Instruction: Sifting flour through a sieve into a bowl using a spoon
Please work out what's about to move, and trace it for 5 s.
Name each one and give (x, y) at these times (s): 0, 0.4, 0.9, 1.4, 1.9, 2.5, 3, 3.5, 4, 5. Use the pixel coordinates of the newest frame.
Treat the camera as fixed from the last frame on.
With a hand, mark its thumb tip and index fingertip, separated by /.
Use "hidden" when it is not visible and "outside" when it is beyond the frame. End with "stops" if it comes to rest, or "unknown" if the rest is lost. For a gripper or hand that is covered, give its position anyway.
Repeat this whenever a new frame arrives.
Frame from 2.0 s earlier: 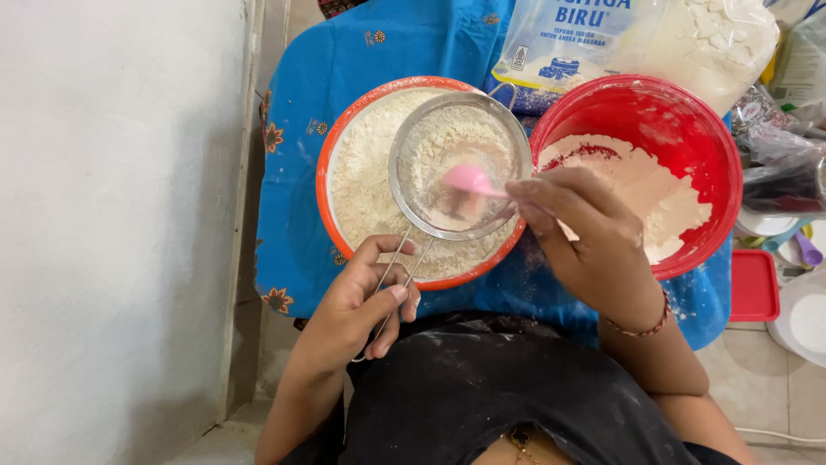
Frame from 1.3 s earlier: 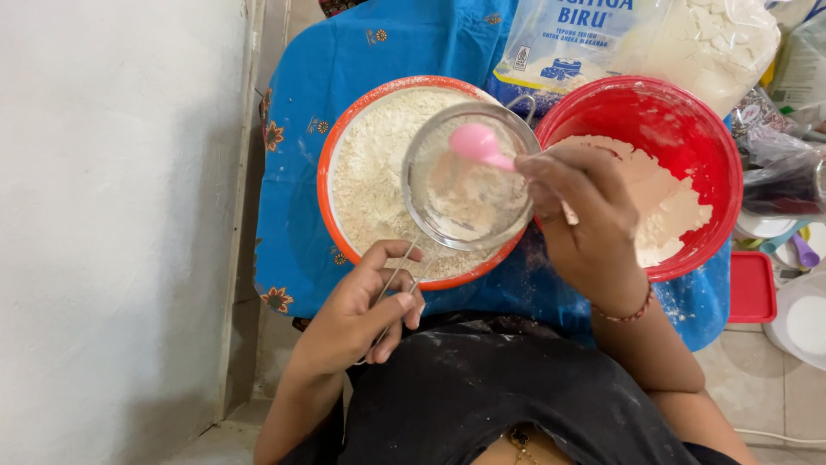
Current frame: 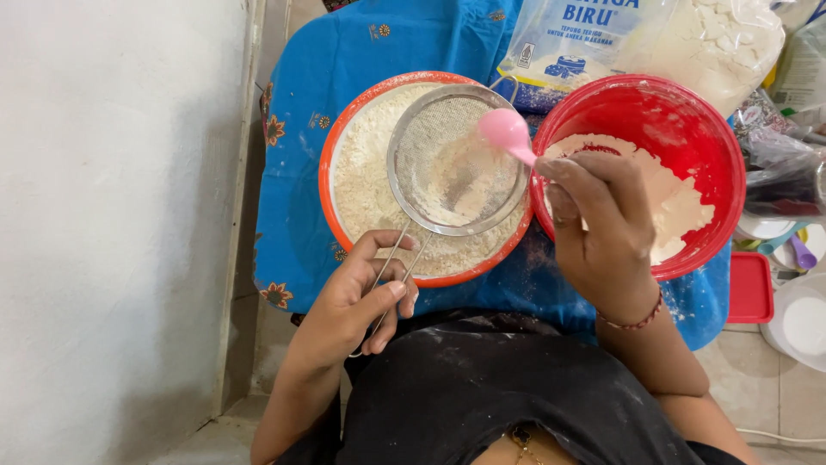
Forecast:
metal mesh sieve with wire handle: (458, 160) (460, 159) (459, 159) (460, 161) (460, 163) (461, 163) (463, 162) (461, 161) (463, 157) (442, 140)
pink plastic spoon: (527, 154) (496, 193) (487, 209) (526, 167) (487, 196) (482, 204) (493, 199) (542, 181) (674, 190) (634, 198)
left hand: (399, 287)/(411, 244) (402, 280)/(414, 241) (402, 280)/(414, 240) (402, 281)/(414, 243) (404, 282)/(415, 244) (406, 279)/(417, 242) (406, 280)/(417, 241) (405, 279)/(418, 241) (404, 275)/(417, 236) (395, 269)/(405, 226)
right hand: (552, 184)/(542, 164) (524, 205)/(514, 196) (523, 226)/(511, 214) (547, 199)/(537, 176) (519, 210)/(504, 200) (520, 214)/(503, 204) (517, 215)/(509, 199) (575, 198)/(573, 183) (687, 189)/(685, 181) (630, 199)/(632, 183)

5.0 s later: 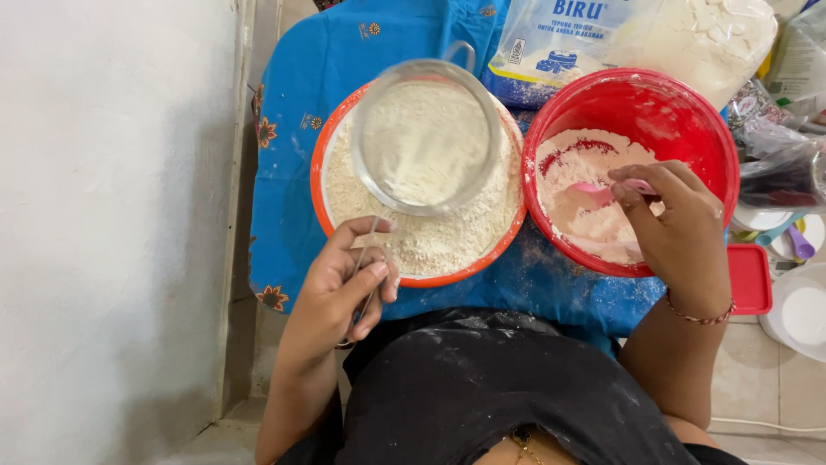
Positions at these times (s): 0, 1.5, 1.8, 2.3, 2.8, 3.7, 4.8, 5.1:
metal mesh sieve with wire handle: (425, 137) (432, 147) (398, 128) (404, 131) (435, 153) (401, 124) (441, 147) (446, 153)
pink plastic spoon: (619, 190) (616, 187) (616, 188) (615, 190) (614, 190) (637, 172) (658, 171) (689, 153)
left hand: (382, 268)/(391, 224) (388, 266)/(397, 230) (373, 256)/(380, 215) (378, 258)/(385, 219) (390, 266)/(403, 228) (368, 252)/(378, 210) (398, 267)/(410, 225) (400, 272)/(412, 229)
right hand: (616, 191)/(618, 174) (617, 187)/(613, 172) (617, 187)/(614, 174) (616, 188)/(614, 175) (615, 188)/(615, 174) (650, 165)/(650, 152) (725, 165)/(711, 159) (764, 163)/(761, 150)

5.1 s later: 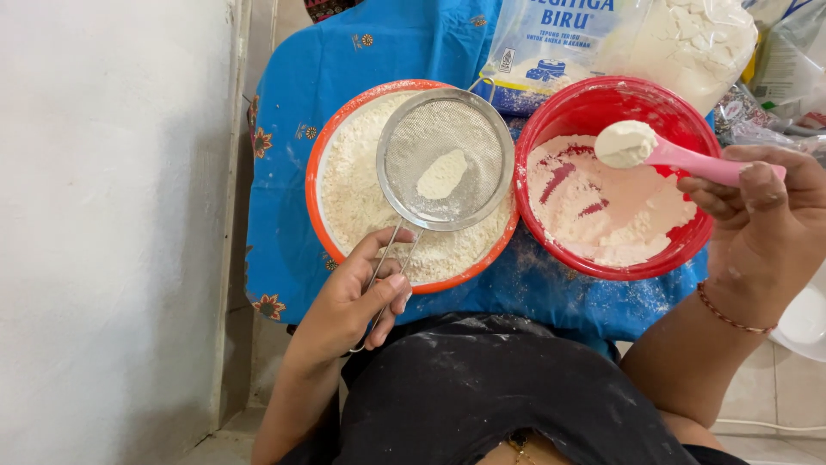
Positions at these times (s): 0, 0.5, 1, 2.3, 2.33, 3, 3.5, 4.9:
metal mesh sieve with wire handle: (445, 160) (430, 141) (472, 173) (455, 163) (453, 164) (453, 158) (466, 168) (454, 160)
pink plastic spoon: (684, 159) (696, 153) (503, 184) (514, 202) (513, 203) (576, 190) (486, 181) (494, 194)
left hand: (401, 278)/(413, 235) (386, 275)/(399, 225) (414, 294)/(432, 246) (405, 284)/(420, 237) (405, 283)/(420, 237) (408, 278)/(424, 233) (412, 290)/(427, 242) (404, 282)/(420, 233)
right hand: (757, 168)/(753, 156) (759, 174)/(764, 157) (536, 216)/(538, 190) (561, 227)/(568, 198) (563, 228)/(568, 198) (636, 203)/(637, 179) (507, 213)/(507, 191) (527, 235)/(529, 207)

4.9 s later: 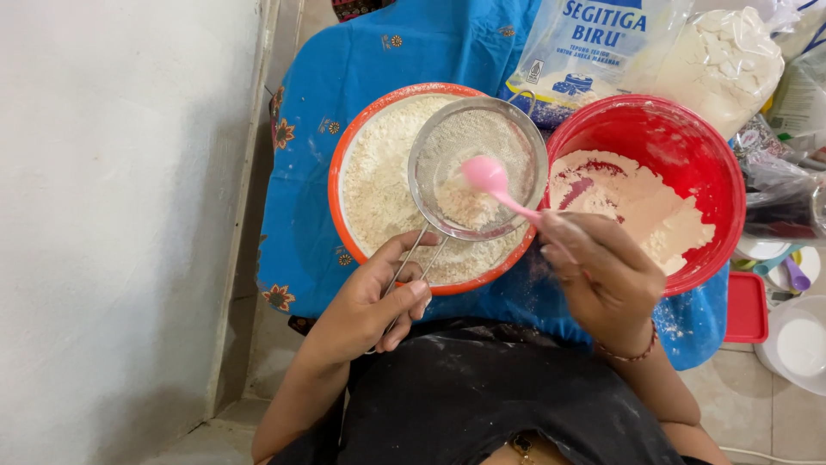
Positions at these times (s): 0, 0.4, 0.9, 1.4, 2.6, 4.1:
pink plastic spoon: (515, 205) (523, 209) (538, 184) (518, 198) (526, 206) (550, 180)
right hand: (545, 248)/(550, 221) (574, 215)/(566, 191) (566, 217)/(577, 195) (555, 242)/(556, 218) (577, 227)/(577, 200) (576, 217)/(585, 194)

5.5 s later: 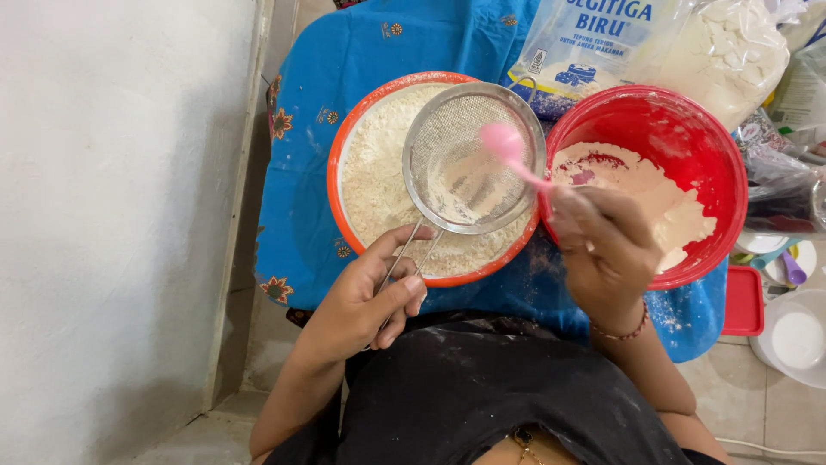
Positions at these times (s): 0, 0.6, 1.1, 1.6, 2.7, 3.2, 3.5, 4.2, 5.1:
metal mesh sieve with wire handle: (474, 159) (474, 162) (470, 154) (440, 126) (395, 108) (403, 107) stops
pink plastic spoon: (528, 174) (524, 185) (518, 213) (561, 194) (503, 197) (468, 232) (501, 224) (494, 185) (692, 177)
left hand: (414, 281)/(432, 232) (415, 281)/(431, 232) (409, 277)/(428, 228) (396, 265)/(406, 212) (362, 253)/(371, 198) (367, 254)/(378, 199) (366, 253)/(377, 200) (368, 251)/(376, 196) (372, 253)/(381, 195)
right hand: (556, 212)/(560, 195) (561, 215)/(562, 196) (560, 238)/(563, 210) (606, 228)/(616, 202) (507, 235)/(505, 225) (491, 280)/(480, 271) (515, 273)/(509, 265) (507, 225)/(500, 214) (722, 181)/(730, 159)

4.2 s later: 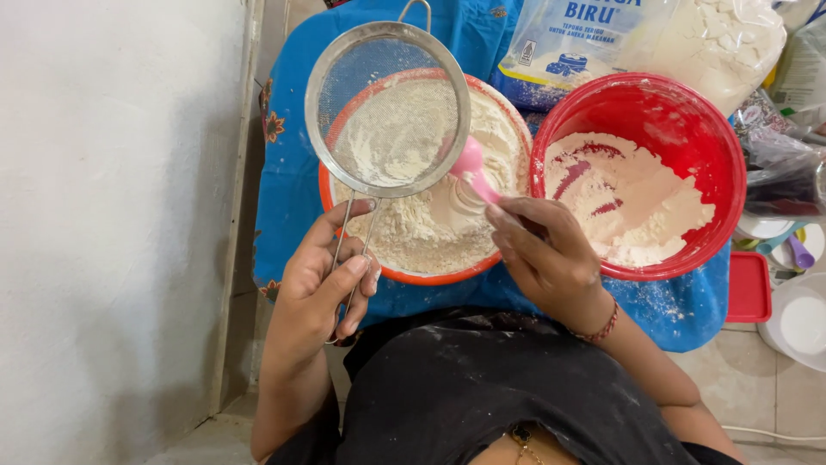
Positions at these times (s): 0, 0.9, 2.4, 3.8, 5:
metal mesh sieve with wire handle: (387, 110) (392, 109) (437, 138) (468, 159) (462, 154)
pink plastic spoon: (483, 186) (683, 169) (653, 163) (502, 179) (494, 201)
left hand: (359, 257)/(366, 201) (364, 258)/(371, 201) (388, 270)/(402, 215) (405, 283)/(422, 229) (404, 281)/(421, 227)
right hand: (497, 225)/(490, 215) (713, 171)/(719, 149) (722, 159)/(710, 150) (534, 206)/(532, 187) (530, 230)/(524, 210)

